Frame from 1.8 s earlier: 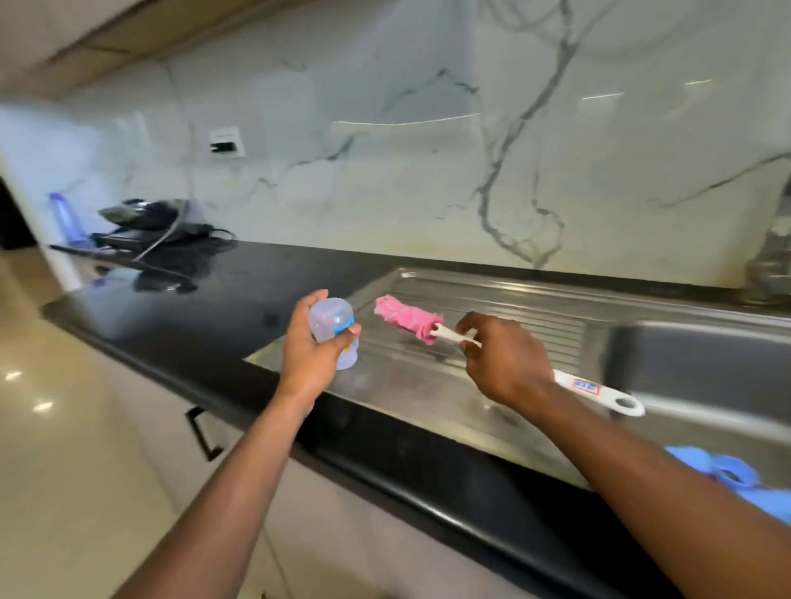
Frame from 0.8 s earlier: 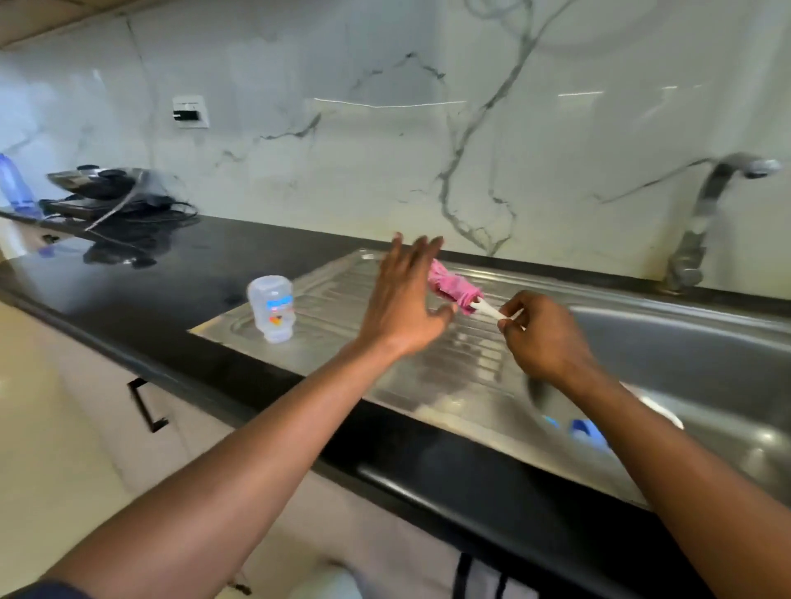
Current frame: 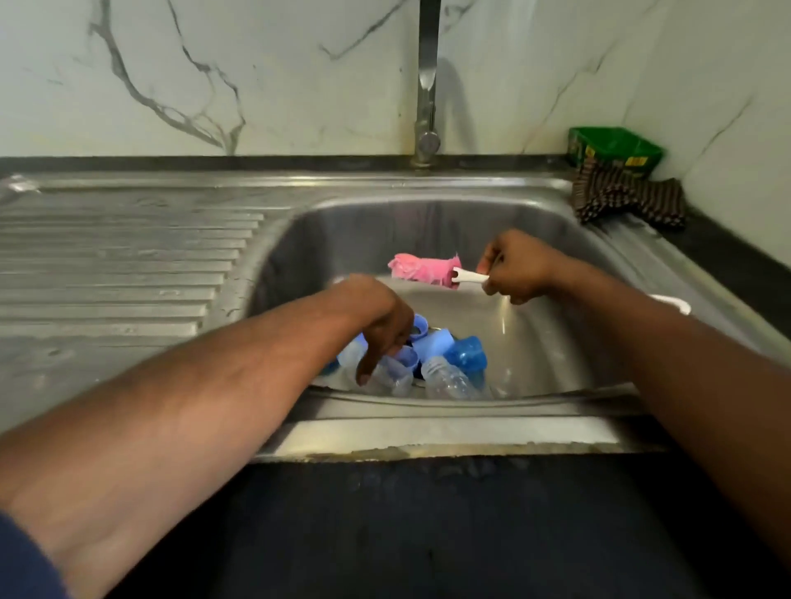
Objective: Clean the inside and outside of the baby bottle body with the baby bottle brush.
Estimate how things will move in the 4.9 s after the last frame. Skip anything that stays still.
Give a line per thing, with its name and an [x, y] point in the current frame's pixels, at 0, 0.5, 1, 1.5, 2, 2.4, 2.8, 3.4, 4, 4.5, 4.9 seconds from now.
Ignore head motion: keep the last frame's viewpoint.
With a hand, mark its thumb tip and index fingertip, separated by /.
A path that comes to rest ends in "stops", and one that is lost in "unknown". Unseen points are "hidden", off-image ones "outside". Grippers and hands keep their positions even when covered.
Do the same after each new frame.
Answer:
bottle brush with pink sponge and white handle: [452, 274] [467, 225] [531, 236] [526, 174] [523, 175] [518, 176] [514, 177] [490, 146] [493, 164] [485, 169] [488, 169]
plain clear baby bottle body: [387, 377] [442, 277] [484, 172] [469, 168] [467, 170] [464, 174] [462, 173] [444, 145] [429, 129] [433, 127] [424, 166]
chrome faucet knob: [428, 143] [428, 143] [429, 133] [431, 122] [433, 122] [435, 126] [439, 132] stops
left hand: [379, 383]/[395, 351] [440, 297]/[435, 265] [469, 122]/[449, 121] [440, 97]/[434, 115] [437, 103]/[433, 118] [436, 107]/[432, 116] [434, 111]/[428, 137] [431, 98]/[445, 113] [397, 101]/[427, 121] [414, 93]/[442, 121] [444, 167]/[437, 140]
right hand: [494, 282]/[486, 286] [464, 219]/[490, 253] [497, 140]/[488, 170] [484, 139]/[483, 180] [481, 143]/[482, 184] [480, 143]/[473, 183] [473, 147]/[472, 189] [484, 145]/[478, 185] [490, 186]/[481, 200] [486, 187]/[473, 202] [489, 182]/[482, 202]

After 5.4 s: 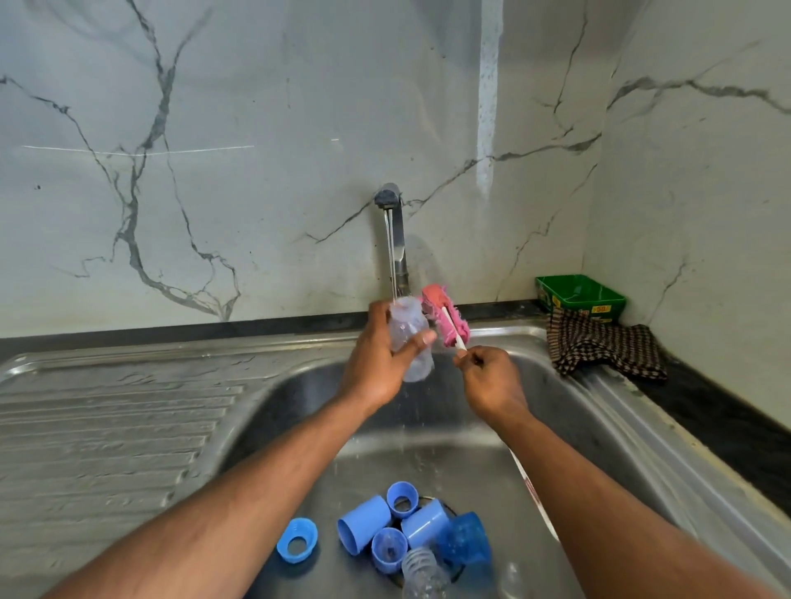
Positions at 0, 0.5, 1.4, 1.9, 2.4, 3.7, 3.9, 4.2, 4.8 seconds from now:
bottle brush with pink sponge and white handle: [457, 338] [453, 341] [462, 343] [453, 315] [459, 325] [395, 384] [351, 409] [344, 372] [377, 375]
plain clear baby bottle body: [412, 338] [394, 338] [370, 364] [407, 374] [412, 371] [320, 383] [301, 364] [304, 369] [325, 386]
left hand: [436, 328]/[400, 306] [422, 336]/[391, 312] [360, 386]/[394, 368] [417, 351]/[401, 345] [327, 270]/[359, 293] [300, 351]/[339, 365] [289, 338]/[328, 356] [281, 332]/[329, 359] [310, 348]/[347, 367]
right hand: [460, 352]/[455, 372] [456, 354]/[451, 372] [462, 352]/[461, 352] [401, 374]/[419, 353] [400, 383]/[439, 359] [374, 411]/[387, 354] [344, 421]/[346, 333] [357, 380]/[331, 328] [369, 388]/[360, 341]

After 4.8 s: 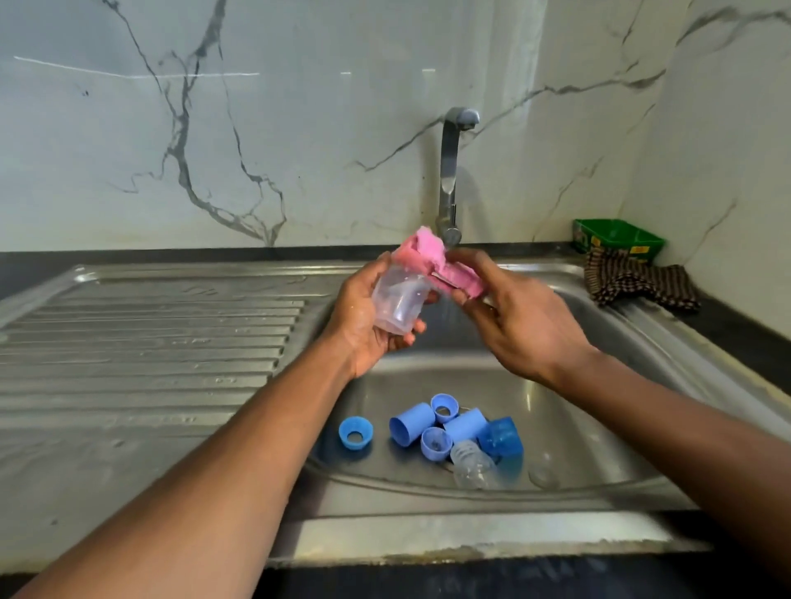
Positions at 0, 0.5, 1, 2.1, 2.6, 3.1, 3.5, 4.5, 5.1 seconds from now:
bottle brush with pink sponge and white handle: [462, 280] [465, 269] [435, 327] [426, 301] [443, 243] [411, 328] [423, 305] [437, 253] [454, 256]
plain clear baby bottle body: [403, 294] [405, 288] [407, 279] [387, 285] [397, 301] [411, 295] [399, 298] [404, 295] [411, 287]
left hand: [393, 257]/[421, 279] [397, 263]/[427, 279] [401, 261]/[427, 274] [378, 257]/[416, 268] [382, 244]/[426, 283] [395, 271]/[429, 288] [376, 243]/[429, 283] [391, 257]/[426, 279] [398, 241]/[435, 266]
right hand: [455, 291]/[447, 250] [457, 296]/[429, 241] [433, 337]/[397, 283] [416, 316]/[400, 265] [446, 272]/[404, 216] [422, 358]/[360, 317] [426, 331]/[370, 299] [440, 291]/[401, 241] [444, 297]/[409, 241]

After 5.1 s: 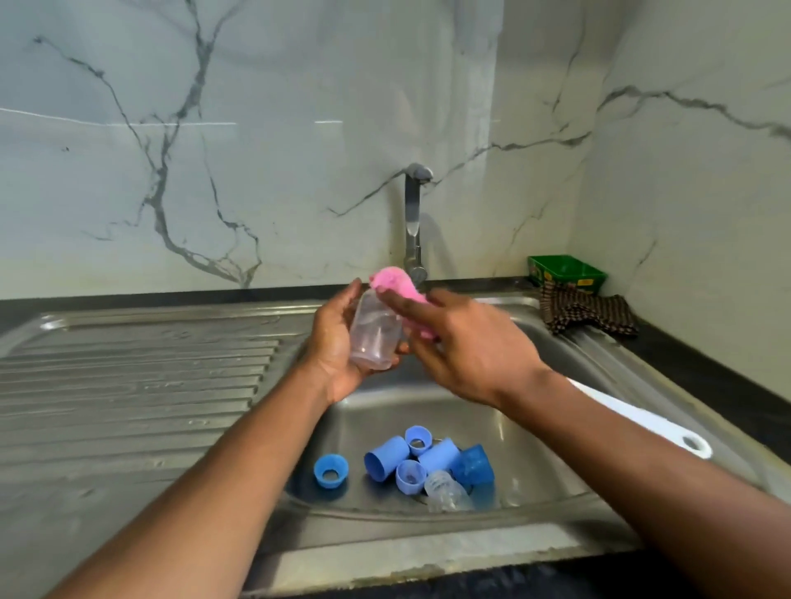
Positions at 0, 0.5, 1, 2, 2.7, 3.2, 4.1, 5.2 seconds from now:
bottle brush with pink sponge and white handle: [414, 296] [390, 318] [414, 332] [399, 310] [342, 359] [363, 336] [409, 324] [418, 301]
plain clear baby bottle body: [378, 325] [391, 332] [392, 346] [378, 345] [343, 364] [350, 365] [328, 300] [353, 327]
left hand: [365, 284]/[399, 305] [391, 298]/[419, 312] [385, 305]/[412, 329] [375, 303]/[402, 322] [336, 319]/[368, 336] [342, 311]/[379, 336] [352, 268]/[332, 267] [368, 296]/[333, 291]
right hand: [406, 332]/[374, 284] [395, 348]/[365, 302] [403, 356]/[373, 313] [408, 337]/[390, 304] [365, 387]/[317, 340] [373, 361]/[337, 325] [396, 303]/[380, 303] [398, 300]/[395, 273]

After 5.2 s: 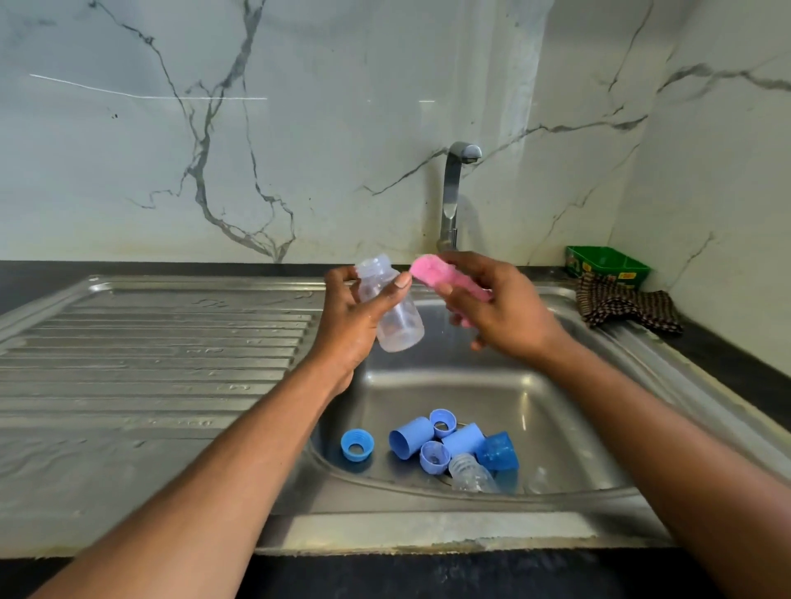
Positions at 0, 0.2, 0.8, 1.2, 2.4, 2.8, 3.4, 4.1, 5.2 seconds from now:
bottle brush with pink sponge and white handle: [460, 283] [422, 241] [406, 272] [418, 283] [403, 276] [395, 277] [409, 271] [395, 281] [431, 274]
plain clear baby bottle body: [392, 305] [392, 304] [380, 317] [380, 317] [392, 322] [387, 325] [387, 325] [383, 326] [378, 320]
left hand: [411, 274]/[373, 268] [395, 265]/[400, 265] [361, 281]/[386, 287] [396, 273]/[395, 284] [383, 273]/[400, 277] [366, 264]/[409, 280] [370, 272]/[405, 297] [366, 269]/[398, 284] [356, 262]/[398, 290]
right hand: [440, 280]/[437, 253] [422, 265]/[409, 210] [418, 281]/[410, 250] [413, 286]/[410, 255] [413, 286]/[404, 248] [408, 290]/[400, 249] [417, 281]/[413, 248] [402, 297]/[393, 258] [427, 280]/[424, 249]

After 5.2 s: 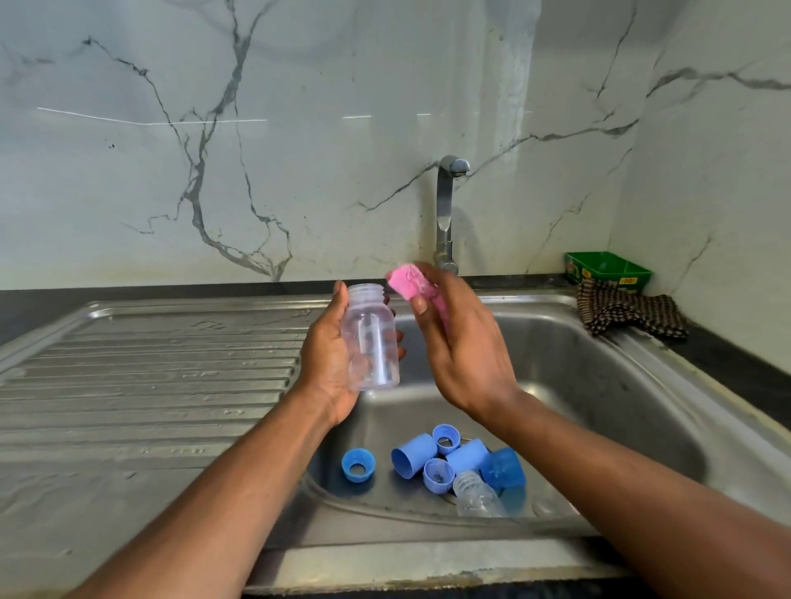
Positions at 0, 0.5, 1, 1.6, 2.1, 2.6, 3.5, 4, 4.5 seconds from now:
bottle brush with pink sponge and white handle: [423, 290] [424, 305] [462, 319] [443, 314] [434, 349] [435, 355] [430, 374] [438, 360] [440, 360]
plain clear baby bottle body: [371, 338] [380, 349] [406, 345] [392, 350] [389, 369] [398, 371] [396, 380] [387, 370] [385, 355]
left hand: [347, 280]/[391, 307] [402, 293]/[407, 310] [429, 380]/[388, 305] [417, 387]/[395, 331] [407, 401]/[393, 354] [406, 406]/[414, 358] [396, 408]/[407, 364] [399, 402]/[397, 355] [388, 374]/[395, 346]
right hand: [418, 297]/[415, 265] [413, 302]/[402, 291] [446, 293]/[441, 315] [431, 310]/[429, 309] [407, 359]/[394, 350] [420, 365]/[435, 336] [412, 395]/[471, 384] [445, 370]/[470, 349] [459, 360]/[490, 373]

